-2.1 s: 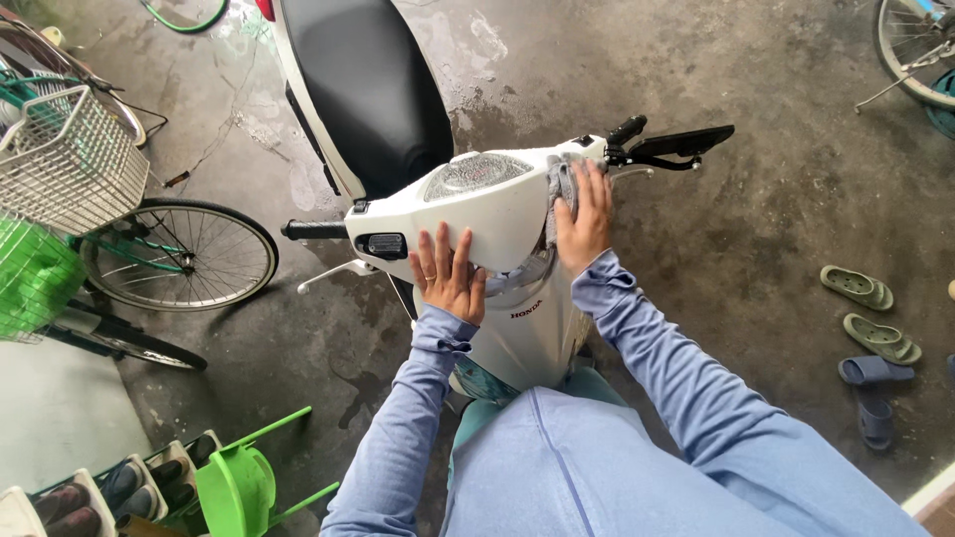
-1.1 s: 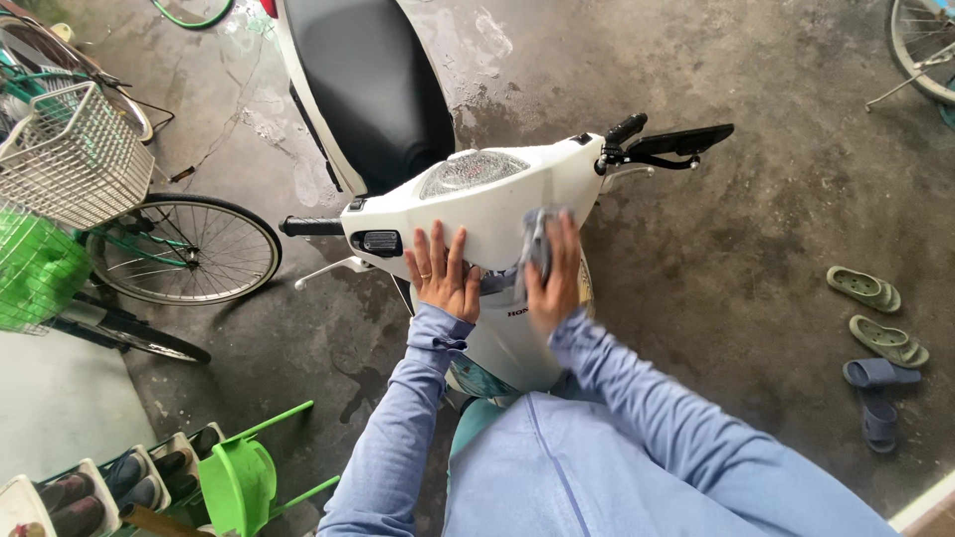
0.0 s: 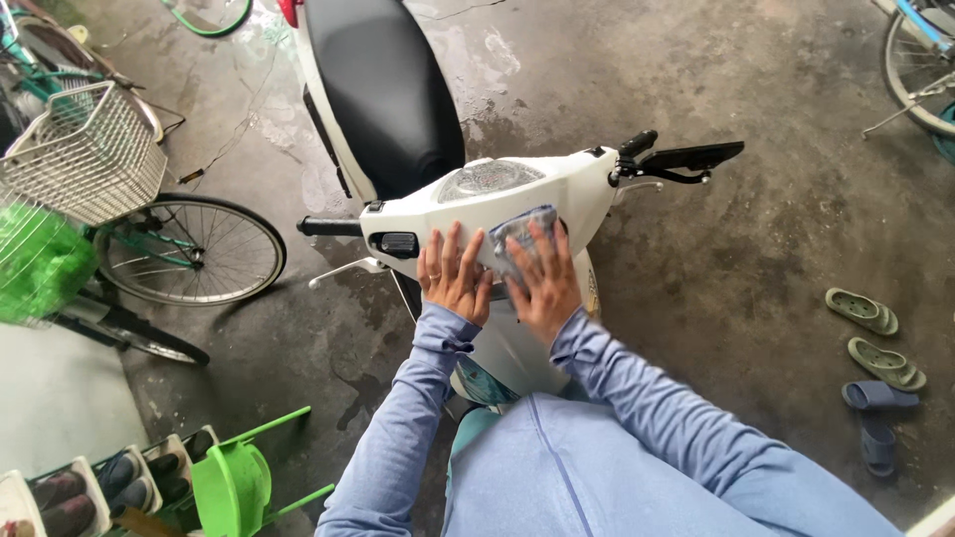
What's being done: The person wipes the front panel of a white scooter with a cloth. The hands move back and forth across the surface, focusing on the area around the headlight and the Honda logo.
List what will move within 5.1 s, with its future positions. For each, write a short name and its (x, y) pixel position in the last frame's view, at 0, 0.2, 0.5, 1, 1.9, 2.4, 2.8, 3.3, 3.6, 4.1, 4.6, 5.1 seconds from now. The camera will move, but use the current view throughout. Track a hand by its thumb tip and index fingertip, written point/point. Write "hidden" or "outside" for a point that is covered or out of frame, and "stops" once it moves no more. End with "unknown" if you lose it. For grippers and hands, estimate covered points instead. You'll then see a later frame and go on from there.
gray cleaning cloth: (524, 239) (532, 185) (528, 191) (533, 225) (539, 206) (558, 192) (563, 228) (556, 221) (525, 235) (492, 223) (480, 211) (488, 246)
left hand: (493, 274)/(481, 234) (491, 249)/(480, 206) (492, 246)/(486, 205) (493, 249)/(484, 207) (493, 248)/(484, 206) (492, 249)/(483, 208) (492, 250)/(481, 207) (492, 249)/(482, 207) (490, 249)/(481, 207) (507, 286)/(496, 235) (523, 243)/(504, 191) (519, 273)/(515, 233)
right hand: (506, 274)/(505, 239) (514, 207)/(517, 167) (511, 215)/(518, 174) (518, 246)/(525, 206) (523, 225)/(533, 184) (553, 209)/(567, 171) (560, 236)/(575, 199) (552, 232)/(566, 194) (509, 262)/(508, 224) (479, 279)/(485, 213) (538, 239)/(536, 200) (539, 240)/(538, 200)

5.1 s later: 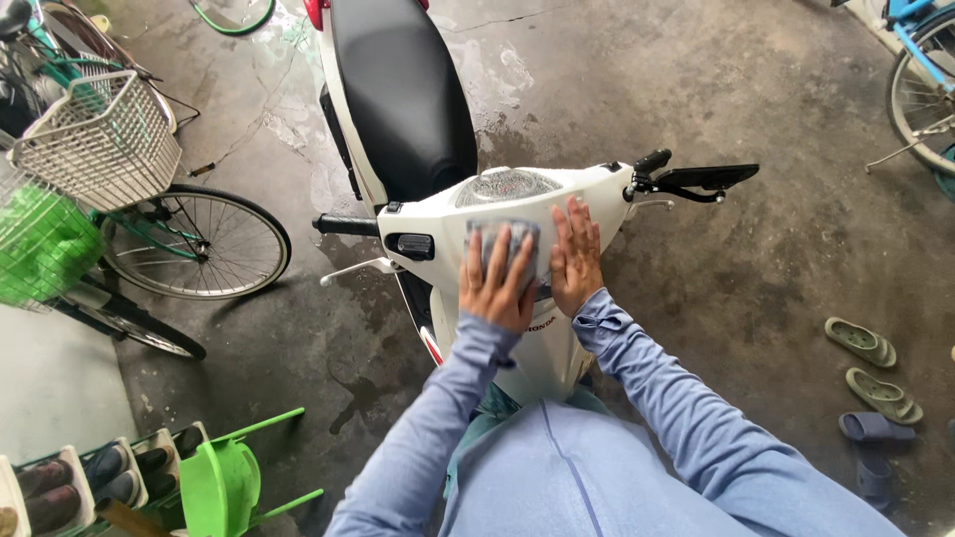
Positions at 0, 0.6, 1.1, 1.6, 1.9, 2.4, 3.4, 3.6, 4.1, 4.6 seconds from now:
gray cleaning cloth: (503, 251) (392, 226) (427, 233) (402, 228) (479, 257) (496, 212) (493, 230) (512, 299) (515, 269) (484, 235)
left hand: (532, 280)/(531, 239) (415, 237)/(400, 209) (457, 246)/(447, 217) (421, 245)/(410, 215) (507, 280)/(495, 243) (522, 241)/(516, 194) (527, 249)/(509, 211) (533, 322)/(532, 295) (541, 299)/(543, 263) (501, 263)/(504, 222)

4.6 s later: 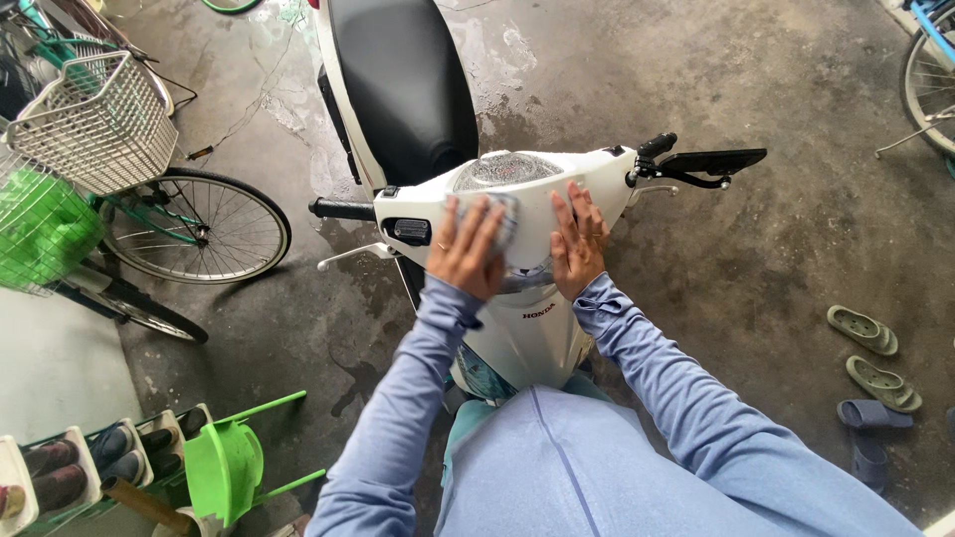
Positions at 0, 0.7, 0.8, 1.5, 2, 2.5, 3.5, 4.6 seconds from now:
gray cleaning cloth: (483, 221) (428, 215) (395, 207) (478, 188) (490, 197) (504, 233) (512, 279) (402, 209)
left hand: (501, 249)/(504, 207) (453, 235)/(444, 202) (423, 222)/(411, 191) (508, 206)/(496, 168) (530, 223)/(510, 178) (540, 261)/(538, 223) (534, 305)/(547, 283) (425, 225)/(420, 193)

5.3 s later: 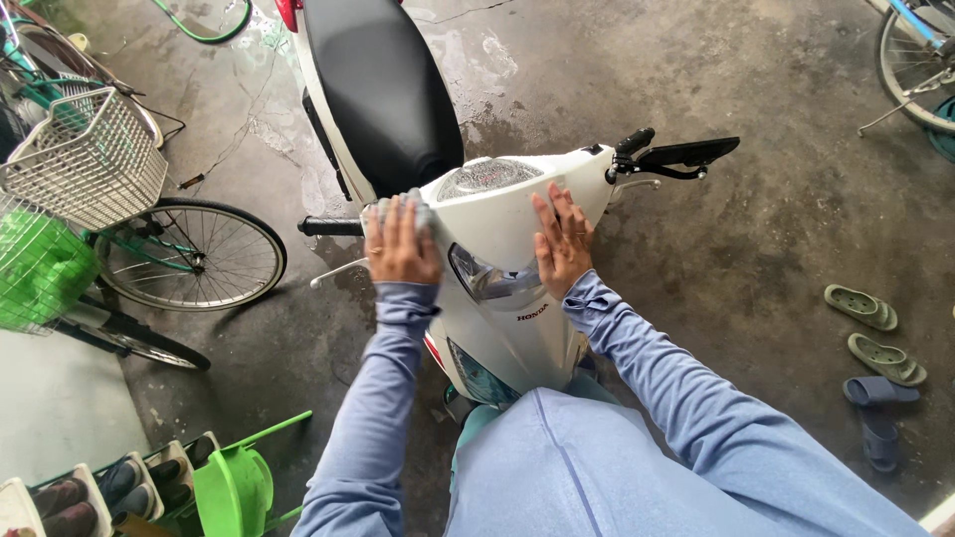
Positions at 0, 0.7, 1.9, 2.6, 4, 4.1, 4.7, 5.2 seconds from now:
gray cleaning cloth: (403, 218) (528, 230) (539, 234) (541, 237) (554, 229) (549, 221) (533, 222) (537, 289)
left hand: (431, 227)/(417, 198) (495, 258)/(488, 219) stops
right hand: (537, 236)/(534, 198) (505, 271)/(508, 230) (526, 266)/(524, 233) (528, 268)/(527, 233) (542, 242)/(554, 212) (541, 234)/(541, 207) (510, 256)/(507, 220) (518, 318)/(521, 290)

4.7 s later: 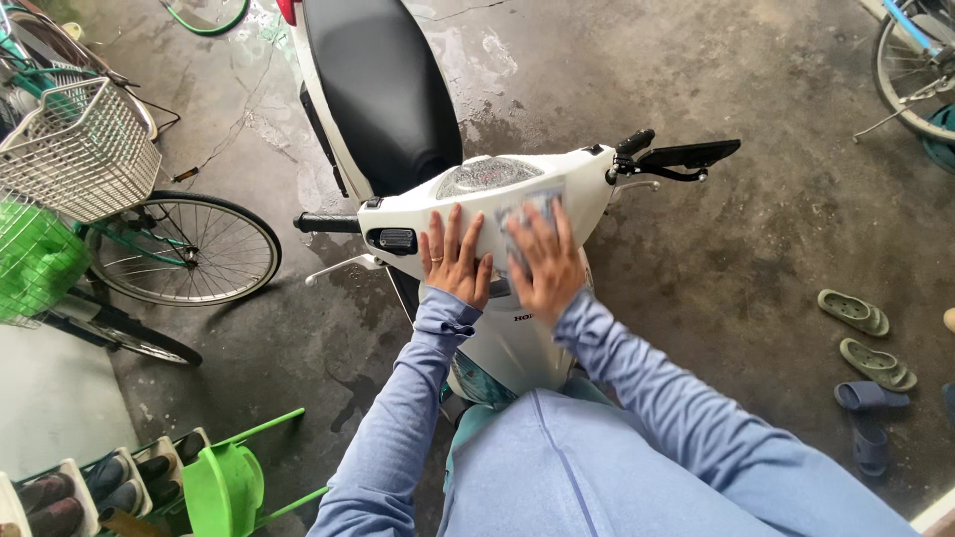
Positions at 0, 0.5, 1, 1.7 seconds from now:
gray cleaning cloth: (531, 222) (534, 289) (536, 288) (532, 192)
right hand: (508, 257)/(505, 219) (515, 319)/(518, 291) (519, 319)/(519, 291) (516, 208)/(516, 175)

